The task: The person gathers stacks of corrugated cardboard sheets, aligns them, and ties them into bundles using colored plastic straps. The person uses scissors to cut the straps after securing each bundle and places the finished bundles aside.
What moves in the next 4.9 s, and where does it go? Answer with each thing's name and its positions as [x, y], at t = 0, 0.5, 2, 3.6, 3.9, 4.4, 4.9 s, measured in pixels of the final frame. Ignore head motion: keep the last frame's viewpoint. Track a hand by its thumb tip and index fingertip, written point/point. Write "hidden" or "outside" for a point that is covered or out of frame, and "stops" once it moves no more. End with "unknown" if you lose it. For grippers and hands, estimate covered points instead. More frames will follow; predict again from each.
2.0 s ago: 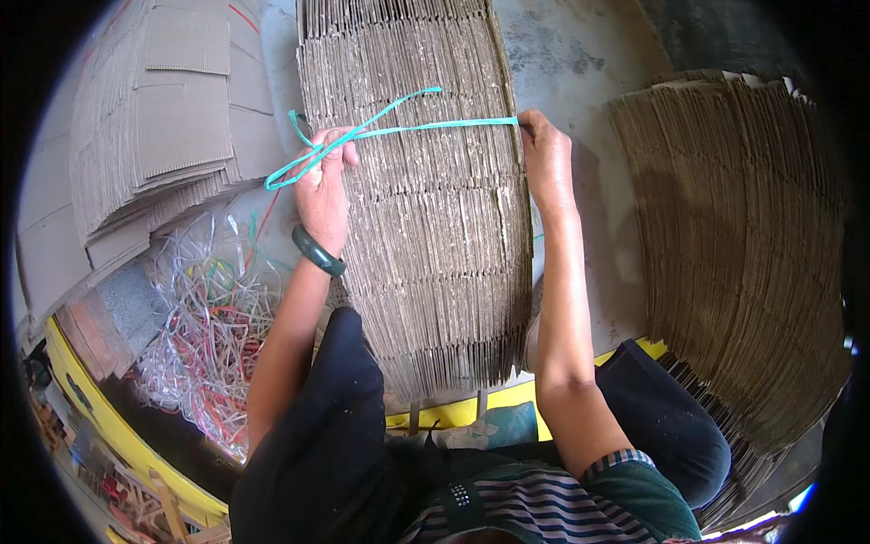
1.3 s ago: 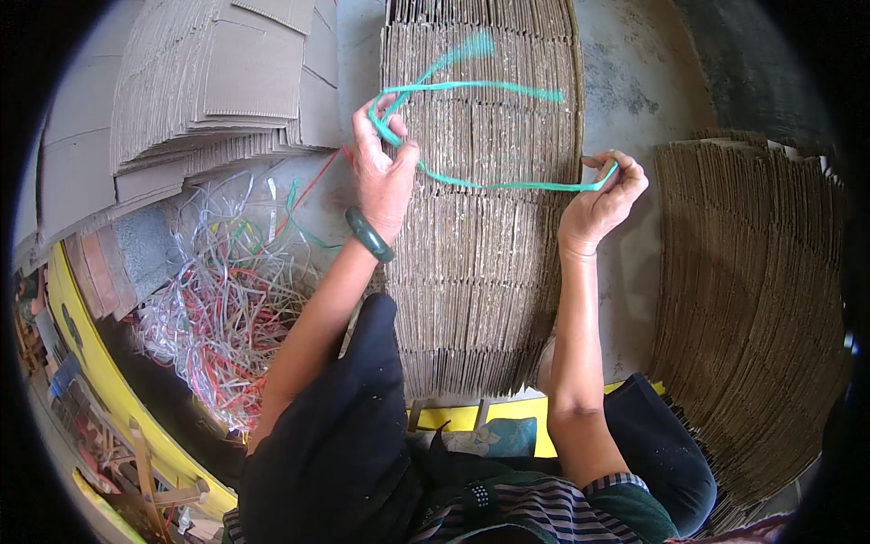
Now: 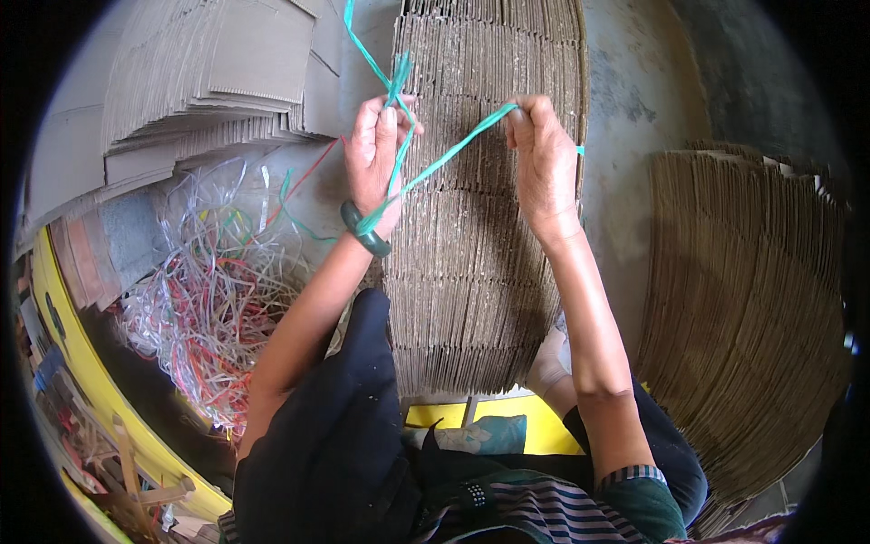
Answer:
green plastic strap: [442, 159] [487, 137] [437, 139] [451, 144] [394, 141] [496, 144] [502, 145]
left hand: [388, 109]/[407, 101] [433, 129]/[437, 114] [422, 133]/[419, 127] [373, 110]/[385, 125] [402, 128]/[398, 125] [388, 120]/[388, 112] [390, 143]/[379, 126]
right hand: [505, 118]/[504, 109] [258, 176]/[258, 171] [447, 114]/[454, 155] [373, 185]/[339, 173] [358, 103]/[346, 97] [407, 137]/[390, 113] [406, 140]/[410, 134]

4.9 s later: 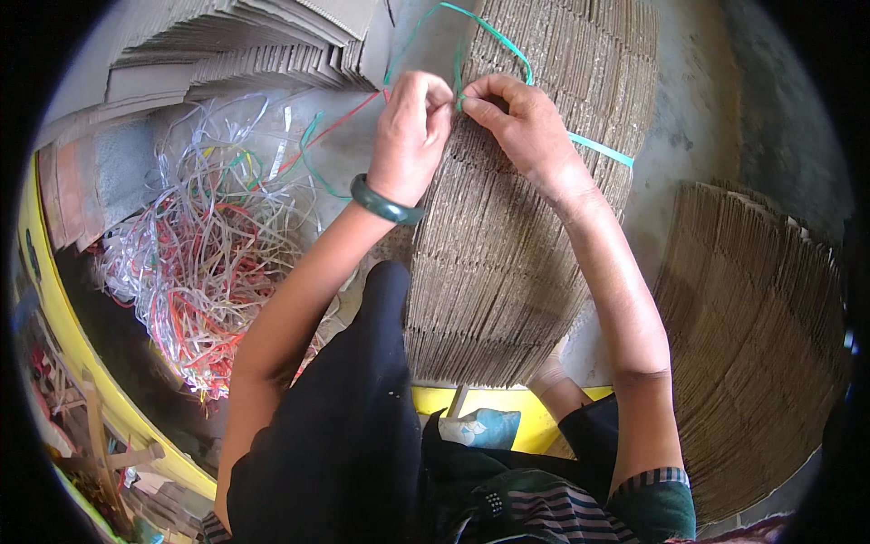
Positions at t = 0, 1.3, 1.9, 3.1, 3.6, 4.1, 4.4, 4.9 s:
green plastic strap: [585, 143] [551, 129] stops
thin green plastic strap: [310, 163] [351, 199] [352, 187] [552, 211] [464, 163] [500, 150] [491, 156] [567, 228]
left hand: [444, 108]/[440, 87] [321, 177]/[311, 178] [297, 160]/[301, 156] [454, 179]/[456, 172] [440, 183]/[445, 176] [458, 178]/[460, 176] [457, 183]/[462, 179] [458, 188]/[460, 180]
right hand: [467, 109]/[470, 104] [604, 229]/[604, 228] [636, 215]/[640, 214] [448, 225]/[440, 207] [517, 161]/[510, 144] [614, 232]/[608, 224] [645, 245]/[647, 248] [454, 217]/[468, 213]

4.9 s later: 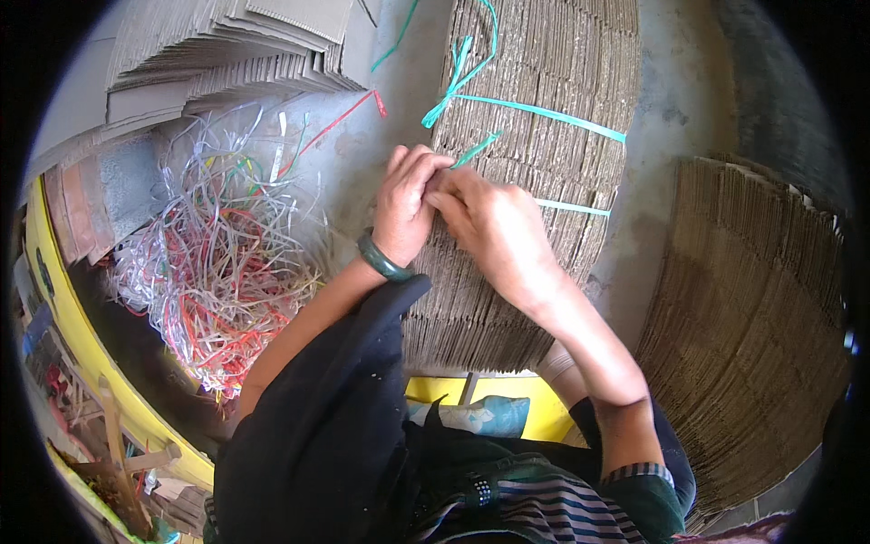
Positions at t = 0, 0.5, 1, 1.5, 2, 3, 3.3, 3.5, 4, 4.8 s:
thin green plastic strap: [557, 205] [578, 206] [459, 177] [560, 212] [556, 200] [519, 191] [439, 179] [434, 176] [562, 203] [557, 206]
left hand: [446, 175]/[447, 167] [450, 179]/[450, 177] [444, 186]/[442, 178] [442, 182]/[441, 176] [415, 172]/[413, 173] [408, 136]/[414, 152] [428, 162]/[426, 162] [426, 163]/[424, 166] [427, 190]/[417, 184] [419, 172]/[427, 204]
right hand: [441, 202]/[455, 198] [432, 179]/[432, 134] [466, 199]/[477, 182] [457, 156]/[445, 181] [467, 168]/[460, 184] [398, 217]/[412, 209] [417, 141]/[407, 139] [438, 150]/[419, 125] [454, 191]/[448, 180] [464, 165]/[463, 155]

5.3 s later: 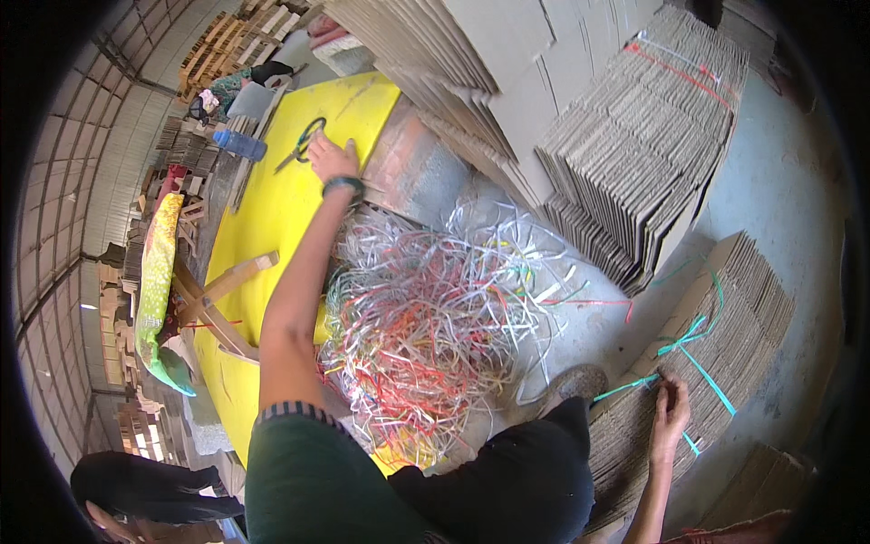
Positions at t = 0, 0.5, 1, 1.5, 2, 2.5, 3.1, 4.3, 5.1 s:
bundle of corrugated cardboard sheets: [693, 374] [693, 374] [693, 374] [693, 374] [693, 374] [693, 374] [693, 374] [758, 341] [668, 101]
green plastic strap: [704, 373] [704, 373] [704, 373] [704, 373] [704, 373] [704, 373] [704, 373] [783, 303] [726, 30]
thin green plastic strap: [646, 382] [639, 383] [681, 414] [681, 414] [681, 414] [681, 414] [681, 414] [739, 374] [763, 38]
black-handled scissors: [303, 144] [346, 169] [606, 385] [692, 408] [717, 429] [704, 377] [723, 472] hidden [652, 534]
green strap offcut: hidden hidden hidden hidden hidden [706, 298] [636, 229] hidden hidden
left hand: [363, 138]/[334, 132] [373, 189]/[363, 183] [571, 392]/[581, 380] [638, 459]/[664, 462] [704, 333]/[705, 322] [695, 308]/[696, 314] [563, 289]/[563, 261] [664, 394]/[676, 337] [545, 132]/[541, 105]
right hand: [667, 390]/[669, 378] [667, 387]/[666, 378] [625, 344]/[599, 353] [696, 425]/[661, 400] [694, 436]/[710, 439] [690, 393]/[724, 380] [710, 469]/[713, 480] [743, 458]/[734, 428] [734, 192]/[735, 177]

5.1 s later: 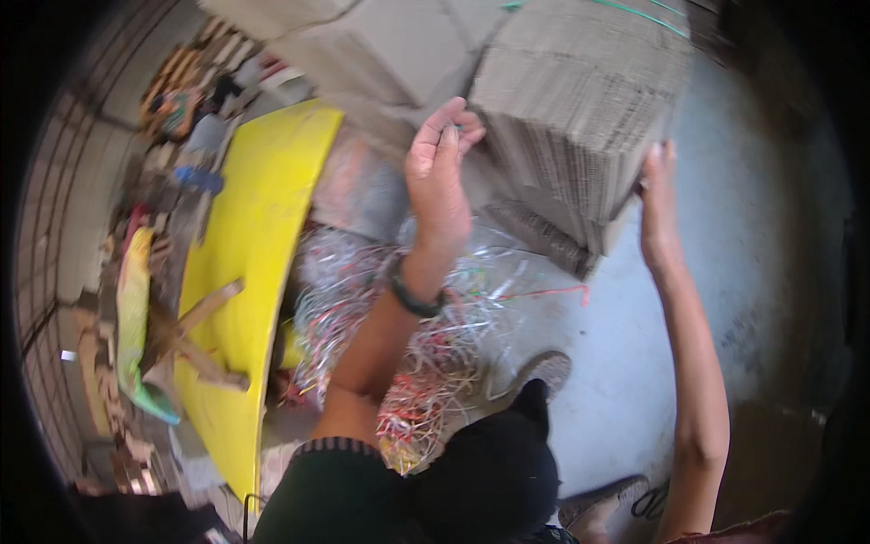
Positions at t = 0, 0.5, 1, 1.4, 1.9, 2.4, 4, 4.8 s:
bundle of corrugated cardboard sheets: [578, 88] [571, 173] stops
tangle of multicolored plastic straps: [408, 340] [408, 340] [387, 348] [384, 341] [400, 335] [394, 346] stops
yellow plastic strap: hidden hidden hidden hidden hidden hidden [504, 401] [576, 362]
left hand: [454, 134]/[450, 111] [559, 375]/[573, 371] [417, 436]/[432, 425] [343, 333]/[338, 327] [366, 268]/[352, 254] [417, 375]/[413, 343] [400, 390]/[417, 383] [398, 392]/[392, 377]
right hand: [649, 155]/[656, 145] [622, 406]/[617, 390] [681, 526]/[682, 525] [710, 506]/[712, 500] [738, 482]/[740, 469] [714, 474]/[712, 466] [773, 472]/[736, 452] [802, 374]/[777, 333]

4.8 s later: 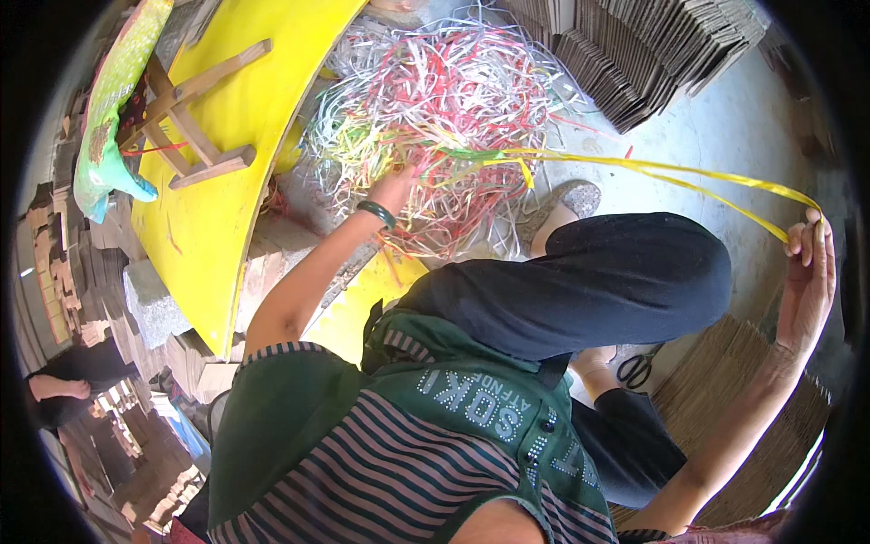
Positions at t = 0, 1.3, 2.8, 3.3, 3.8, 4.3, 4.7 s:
tangle of multicolored plastic straps: [428, 136] [431, 132] [425, 140] [445, 127] stops
red plastic strap: hidden hidden hidden hidden hidden [437, 78] [580, 36]
left hand: [424, 188]/[417, 172] [493, 188]/[503, 177] [349, 192]/[333, 183] [329, 119]/[330, 110] [468, 106]/[473, 98] [424, 61]/[426, 57] outside
right hand: [821, 234]/[806, 204] [554, 111]/[546, 78] [746, 48]/[714, 24] [666, 63]/[636, 38] [680, 158]/[664, 155] [676, 178]/[663, 171] [701, 17]/[665, 7]

